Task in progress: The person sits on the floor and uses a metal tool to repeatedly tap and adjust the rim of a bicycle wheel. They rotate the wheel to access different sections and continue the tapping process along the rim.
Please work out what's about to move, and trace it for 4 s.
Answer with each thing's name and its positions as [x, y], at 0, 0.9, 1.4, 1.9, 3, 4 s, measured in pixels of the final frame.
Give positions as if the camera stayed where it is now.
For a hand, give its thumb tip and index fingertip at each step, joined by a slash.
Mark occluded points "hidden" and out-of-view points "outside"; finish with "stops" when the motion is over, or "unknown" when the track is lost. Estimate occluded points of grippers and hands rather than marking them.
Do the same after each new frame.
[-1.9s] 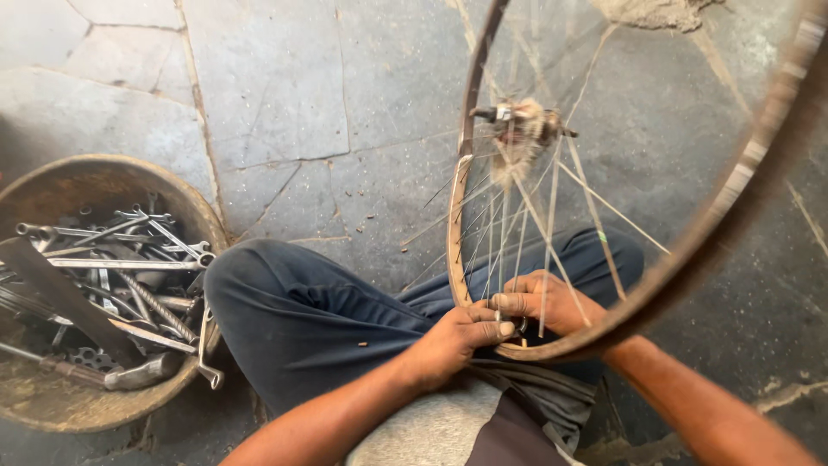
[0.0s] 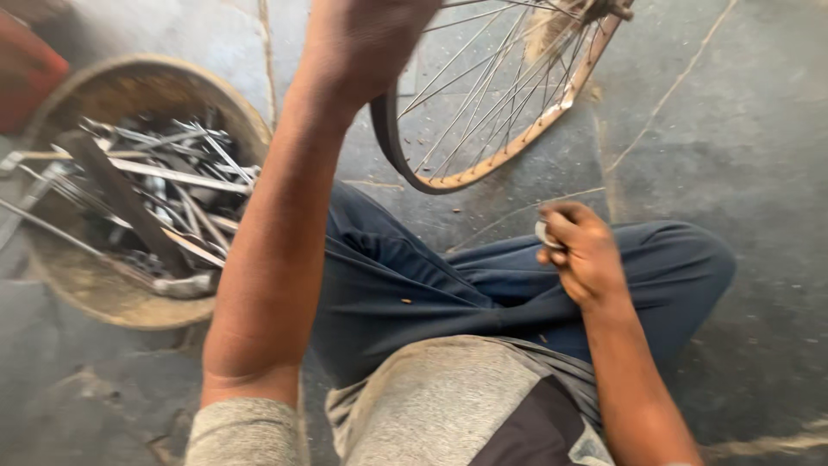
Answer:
rusty spoked bicycle wheel: hidden [545, 63] [547, 61] [573, 8] [632, 15] [650, 85]
round metal spoke wrench: [547, 234] [452, 193] [455, 193] [461, 176] hidden [580, 274]
right hand: [549, 217]/[542, 213] [464, 183]/[453, 178] [464, 187]/[451, 178] [468, 175]/[456, 163] [500, 189]/[498, 176] [568, 259]/[570, 262]

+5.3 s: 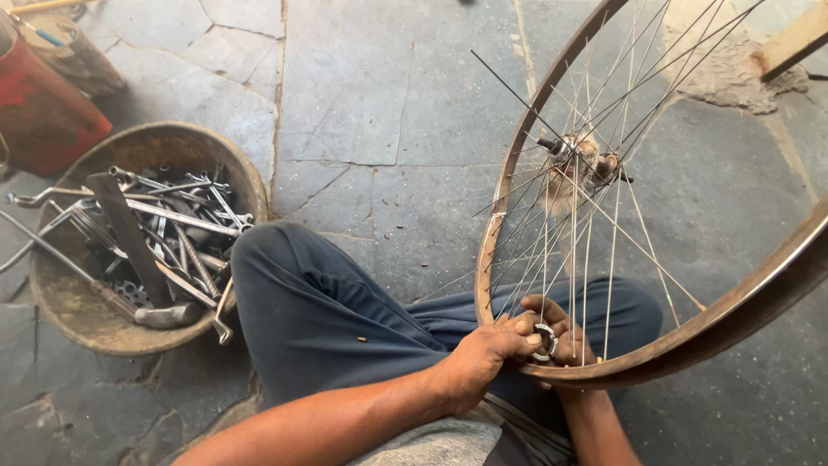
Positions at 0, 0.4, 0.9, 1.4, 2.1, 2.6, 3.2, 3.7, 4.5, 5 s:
rusty spoked bicycle wheel: [582, 162] [580, 166] [545, 126] [455, 118] [451, 132] [450, 136] [431, 130] [397, 123] [405, 143] [447, 144]
round metal spoke wrench: [542, 342] [523, 343] [541, 337] [431, 256] [413, 251] [407, 253] [394, 262] [355, 251] [357, 265] [385, 290]
left hand: [529, 344]/[544, 340] [554, 369]/[553, 276] [556, 187]/[584, 143] [368, 103]/[359, 60] [374, 155]/[320, 77] [365, 179]/[349, 102] [398, 163]/[396, 156] [255, 86]/[315, 97] [246, 98]/[326, 96] [421, 149]/[444, 126]
right hand: [560, 340]/[528, 302] [529, 360]/[519, 323] [543, 307]/[534, 311] [440, 248]/[434, 243] [417, 241]/[405, 232] [414, 245]/[401, 238] [399, 254]/[387, 247] [368, 253]/[349, 235] [370, 271]/[353, 252] [392, 277]/[399, 274]

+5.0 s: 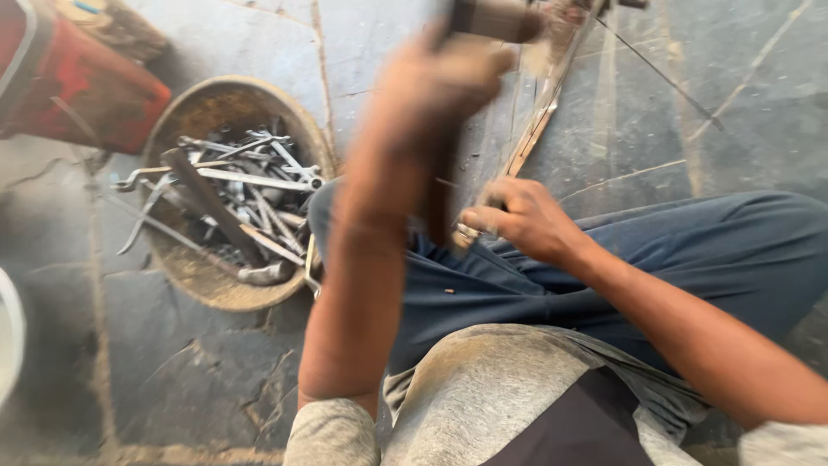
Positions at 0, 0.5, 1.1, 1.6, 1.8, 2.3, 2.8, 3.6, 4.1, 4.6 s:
rusty spoked bicycle wheel: [537, 45] [693, 47] [664, 45] [679, 35] [703, 21] [717, 2] outside [671, 11] outside [552, 3]
round metal spoke wrench: [467, 230] [603, 284] [565, 283] [566, 262] [575, 232] [537, 189] [495, 141] hidden hidden [463, 186]
left hand: [516, 72]/[539, 23] outside [563, 274]/[536, 229] [565, 265]/[565, 271] [568, 237]/[573, 253] [538, 165]/[558, 161] [450, 104]/[464, 83] outside outside [502, 31]/outside
right hand: [474, 216]/[481, 210] [591, 263]/[621, 283] [565, 265]/[569, 285] [557, 256]/[566, 251] [601, 216]/[578, 193] [575, 188]/[568, 153] [516, 145]/[490, 116] [660, 227]/[644, 235] [603, 171]/[577, 196] [464, 170]/[475, 190]

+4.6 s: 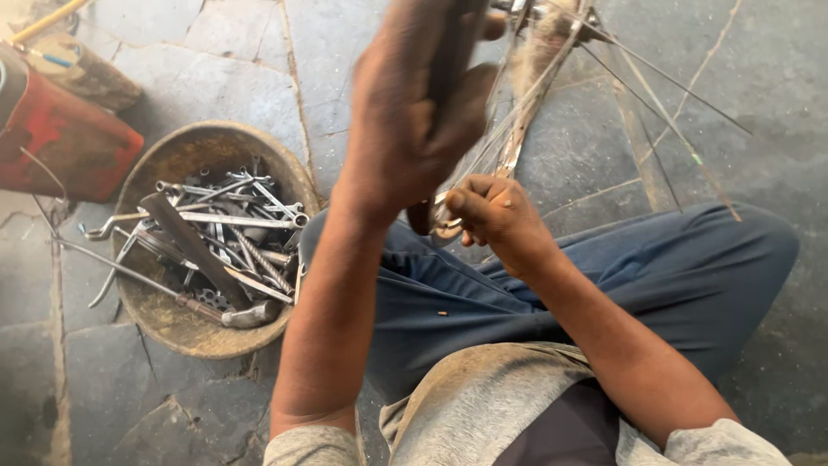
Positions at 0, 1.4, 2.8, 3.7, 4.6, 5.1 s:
rusty spoked bicycle wheel: [517, 45] [520, 54] [531, 60] [533, 69] [569, 42] [540, 61]
round metal spoke wrench: [446, 211] [456, 181] [474, 216] [464, 198] [482, 252] [507, 272]
left hand: [480, 69]/outside [428, 134]/[409, 58] [418, 165]/[379, 69] [448, 178]/[413, 90] [455, 166]/[447, 108] [523, 274]/[521, 274]
right hand: [447, 196]/[458, 214] [452, 177]/[459, 174] [467, 215]/[463, 207] [463, 192]/[463, 192] [472, 228]/[471, 238] [506, 252]/[507, 263]

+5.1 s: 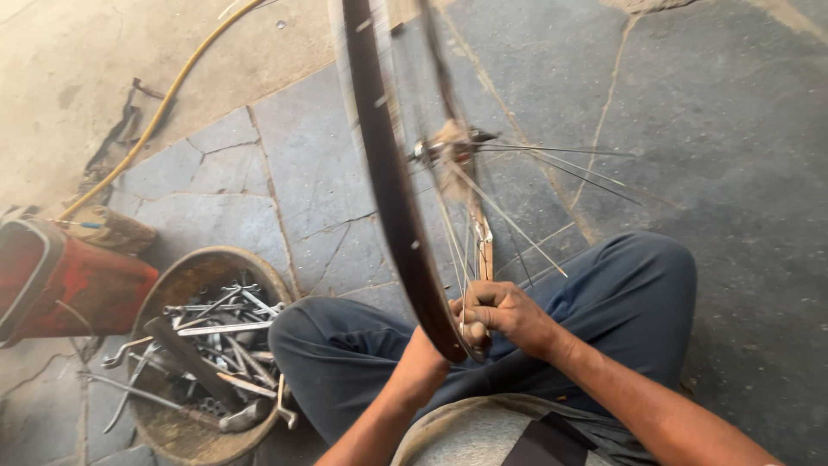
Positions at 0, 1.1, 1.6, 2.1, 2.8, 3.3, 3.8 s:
rusty spoked bicycle wheel: [450, 149] [485, 163] [458, 163] [450, 159] [466, 169] [490, 174] [476, 174]
round metal spoke wrench: [471, 330] [466, 330] [454, 308] [452, 297] [508, 316] [482, 339] [464, 333]
left hand: [478, 329]/[483, 329] [456, 315]/[472, 320] [446, 295]/[464, 296] [434, 294]/[418, 293] [619, 298]/[589, 201] [484, 358]/[485, 358] [475, 344]/[465, 354]
right hand: [465, 311]/[470, 321] [460, 304]/[447, 290] [466, 310]/[441, 278] [454, 304]/[446, 289] [510, 329]/[504, 319] [485, 342]/[492, 335] [470, 331]/[477, 335]

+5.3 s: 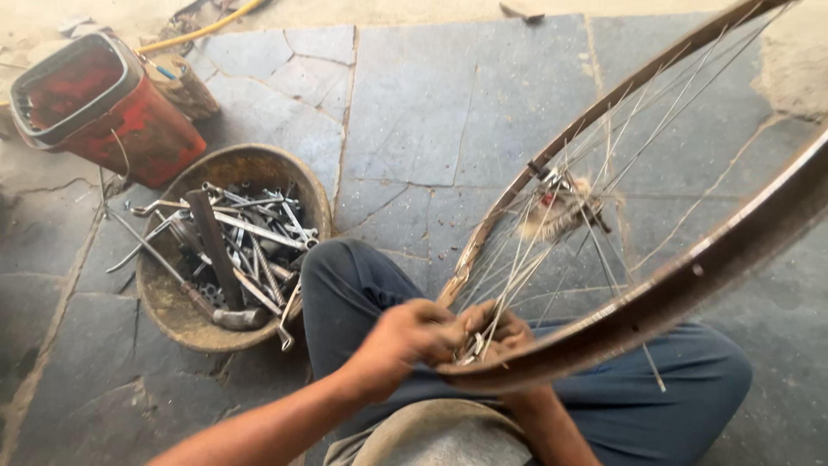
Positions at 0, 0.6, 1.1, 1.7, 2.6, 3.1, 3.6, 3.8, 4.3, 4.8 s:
rusty spoked bicycle wheel: [567, 201] [554, 177] [528, 144] [460, 125] [414, 132] [398, 138] [394, 144] [397, 146] [386, 137] [402, 141]
round metal spoke wrench: [472, 347] hidden hidden [413, 247] [381, 268] [382, 265] [384, 266] [384, 266] [377, 267] [391, 271]
left hand: [452, 326]/[456, 325] [686, 351]/[693, 274] [508, 199]/[504, 107] [426, 210]/[411, 152] [417, 222]/[408, 206] [359, 165]/[381, 169] [391, 190]/[382, 180] [411, 208]/[377, 172] [369, 211]/[366, 202] [395, 209]/[394, 186]
right hand: [486, 343]/[476, 327] [527, 331]/[518, 327] [432, 252]/[429, 250] [421, 237]/[408, 234] [391, 270]/[375, 256] [392, 263]/[373, 254] [397, 258]/[379, 255] [396, 257]/[380, 255] [383, 261]/[378, 256] [398, 260]/[390, 258]

